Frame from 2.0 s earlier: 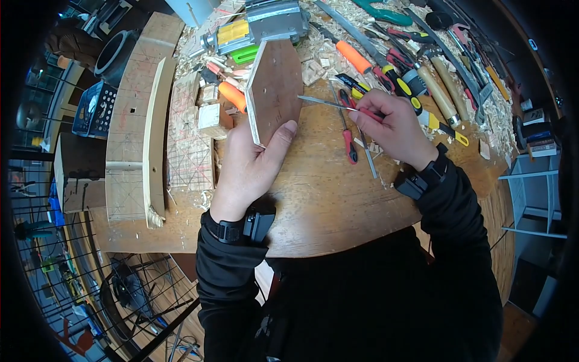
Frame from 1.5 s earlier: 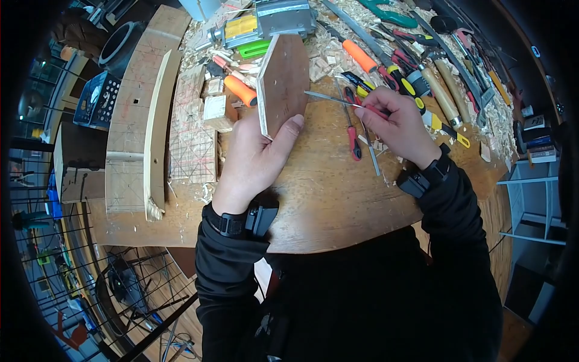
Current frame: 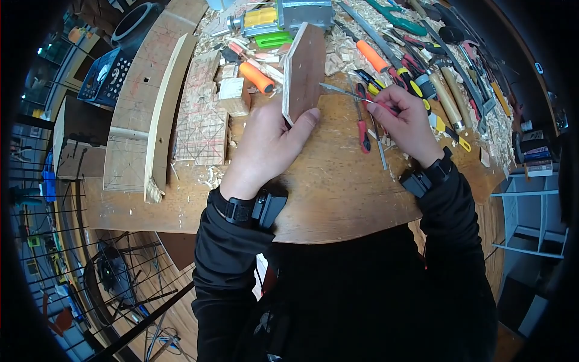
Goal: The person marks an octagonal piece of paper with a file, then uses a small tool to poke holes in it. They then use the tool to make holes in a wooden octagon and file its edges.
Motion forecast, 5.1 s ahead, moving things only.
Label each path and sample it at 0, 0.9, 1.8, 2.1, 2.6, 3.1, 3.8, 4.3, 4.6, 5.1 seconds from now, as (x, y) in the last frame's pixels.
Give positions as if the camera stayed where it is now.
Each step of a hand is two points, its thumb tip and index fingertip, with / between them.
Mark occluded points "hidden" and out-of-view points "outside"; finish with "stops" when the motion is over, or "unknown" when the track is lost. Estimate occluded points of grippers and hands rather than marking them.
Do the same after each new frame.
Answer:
octagonal plywood board: (305, 72) (302, 72) (297, 71) (296, 56) (318, 32) (318, 49) (315, 57) (313, 57) (311, 61) (308, 66)
flat needle file with red handle: (359, 98) (363, 95) (372, 93) (397, 82) (395, 69) (395, 76) (396, 83) (397, 83) (402, 86) (404, 77)
left hand: (313, 115)/(304, 107) (308, 108)/(305, 102) (298, 107)/(303, 100) (303, 98)/(298, 74) (315, 76)/(313, 58) (322, 85)/(323, 75) (311, 85)/(314, 75) (311, 87)/(311, 73) (306, 89)/(301, 71) (301, 92)/(287, 68)
right hand: (371, 107)/(376, 106) (380, 101)/(378, 95) (385, 98)/(388, 99) (412, 95)/(412, 100) (409, 80)/(407, 80) (410, 88)/(410, 84) (407, 95)/(407, 89) (406, 93)/(409, 85) (409, 94)/(409, 85) (413, 89)/(415, 82)

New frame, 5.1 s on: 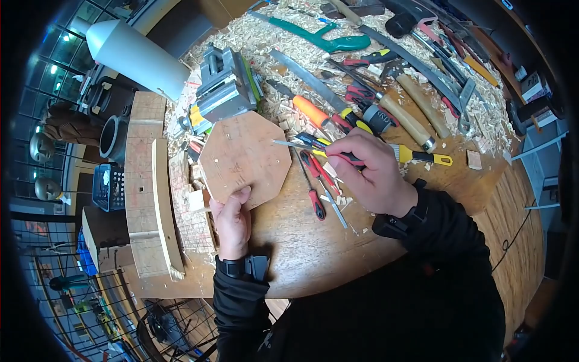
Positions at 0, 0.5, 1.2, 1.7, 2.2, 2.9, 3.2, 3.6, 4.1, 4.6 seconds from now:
octagonal plywood board: (245, 160) (245, 160) (242, 161) (245, 160) (245, 160) (245, 159) (248, 160) (249, 160) (245, 157) (216, 156)
flat needle file with red handle: (321, 152) (321, 148) (317, 149) (317, 146) (318, 146) (315, 150) (317, 149) (316, 150) (314, 146) (309, 169)
left hand: (244, 192)/(230, 168) (244, 192)/(229, 168) (243, 193)/(231, 171) (249, 192)/(247, 177) (249, 194)/(245, 177) (249, 193)/(248, 178) (252, 192)/(252, 178) (253, 195)/(257, 183) (251, 196)/(253, 178) (223, 188)/(218, 167)
right hand: (335, 161)/(335, 152) (337, 157)/(335, 149) (338, 159)/(332, 150) (335, 151)/(338, 144) (334, 155)/(340, 149) (329, 158)/(339, 154) (329, 151)/(340, 151) (328, 153)/(338, 150) (330, 155)/(337, 153) (324, 175)/(330, 165)

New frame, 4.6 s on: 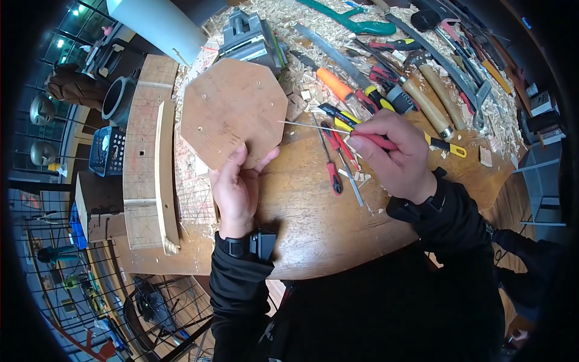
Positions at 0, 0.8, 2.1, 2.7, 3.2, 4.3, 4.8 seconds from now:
octagonal plywood board: (234, 114) (241, 113) (236, 113) (244, 113) (225, 114) (250, 111) (245, 112)
flat needle file with red handle: (340, 131) (327, 142) (322, 136) (325, 142) (324, 147) (299, 161) (302, 159)
left hand: (239, 148)/(234, 127) (252, 156)/(242, 125) (257, 159)/(251, 131) (255, 154)/(244, 127) (207, 146)/(219, 117) (263, 153)/(262, 127) (258, 149)/(263, 130)
right hand: (355, 140)/(364, 129) (343, 151)/(343, 140) (337, 143)/(349, 147) (340, 152)/(347, 143) (338, 162)/(343, 152) (318, 177)/(318, 164) (323, 177)/(332, 165)

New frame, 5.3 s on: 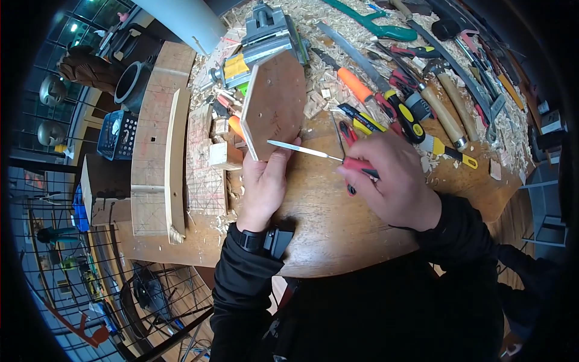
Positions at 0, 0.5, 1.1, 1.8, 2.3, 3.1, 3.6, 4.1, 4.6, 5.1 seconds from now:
octagonal plywood board: (273, 105) (274, 106) (270, 105) (283, 107) stops
flat needle file with red handle: (328, 157) (328, 156) (326, 157) (340, 155) (343, 154) (345, 156) (341, 161) stops
left hand: (282, 143)/(287, 127) (284, 144)/(291, 130) (281, 144)/(284, 124) (291, 146)/(299, 135) (295, 150)/(300, 133) (297, 153)/(304, 140) (295, 152)/(302, 136) (294, 151)/(300, 135) stops
right hand: (341, 171)/(358, 165) (346, 171)/(361, 163) (338, 178)/(350, 173) (362, 155)/(365, 158) (364, 155)/(367, 144) (366, 158)/(369, 138) (359, 172)/(361, 152) (356, 168)/(364, 162) (358, 170)/(369, 163) (361, 162)/(371, 162)

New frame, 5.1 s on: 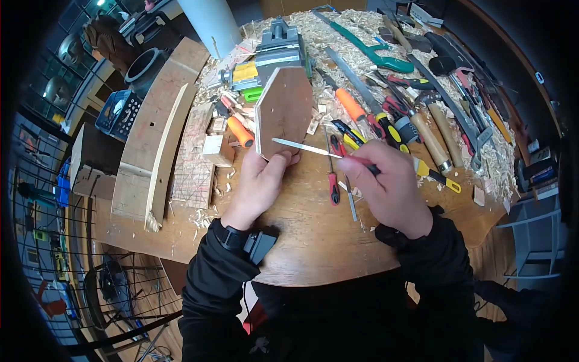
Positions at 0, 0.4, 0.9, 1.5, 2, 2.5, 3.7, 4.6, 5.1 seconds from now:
octagonal plywood board: (284, 112) (289, 111) (281, 113) (278, 115) stops
flat needle file with red handle: (329, 154) (330, 159) (460, 91) hidden hidden hidden hidden hidden hidden
dark needle file with red and black handle: (331, 169) (331, 169) (331, 169) (331, 169) (331, 169) (327, 166) (343, 147) (331, 170) (277, 185)
left hand: (285, 152)/(291, 137) (281, 147)/(289, 134) (275, 136)/(283, 126) (267, 129)/(280, 125) (266, 129)/(279, 126) (272, 138)/(279, 128) (269, 144)/(274, 127) stops
right hand: (348, 157)/(357, 163) (346, 168)/(357, 182) (451, 95)/(453, 105) (457, 120)/(461, 126) (368, 164)/(366, 149) (334, 191)/(335, 178) (353, 154)/(360, 153) (337, 182)/(340, 172) (356, 159)/(361, 154)

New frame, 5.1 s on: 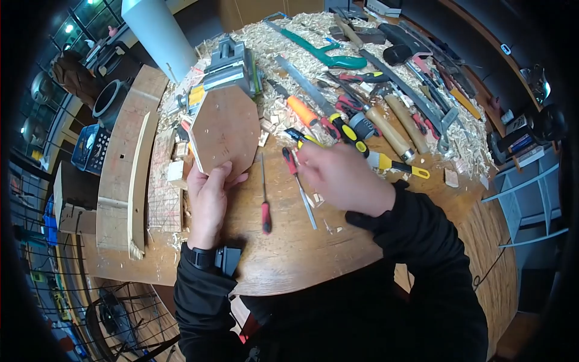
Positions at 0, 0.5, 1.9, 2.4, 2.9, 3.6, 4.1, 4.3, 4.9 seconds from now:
thin needle file with red and black handle: hidden hidden (345, 92) (304, 126) (271, 148) (272, 153) (270, 164) stops
right hand: (308, 165)/(312, 160) (356, 103)/(359, 99) (374, 83)/(370, 86) (341, 111)/(333, 115) (310, 141)/(304, 133) (307, 161)/(307, 148) (302, 173)/(301, 161) stops

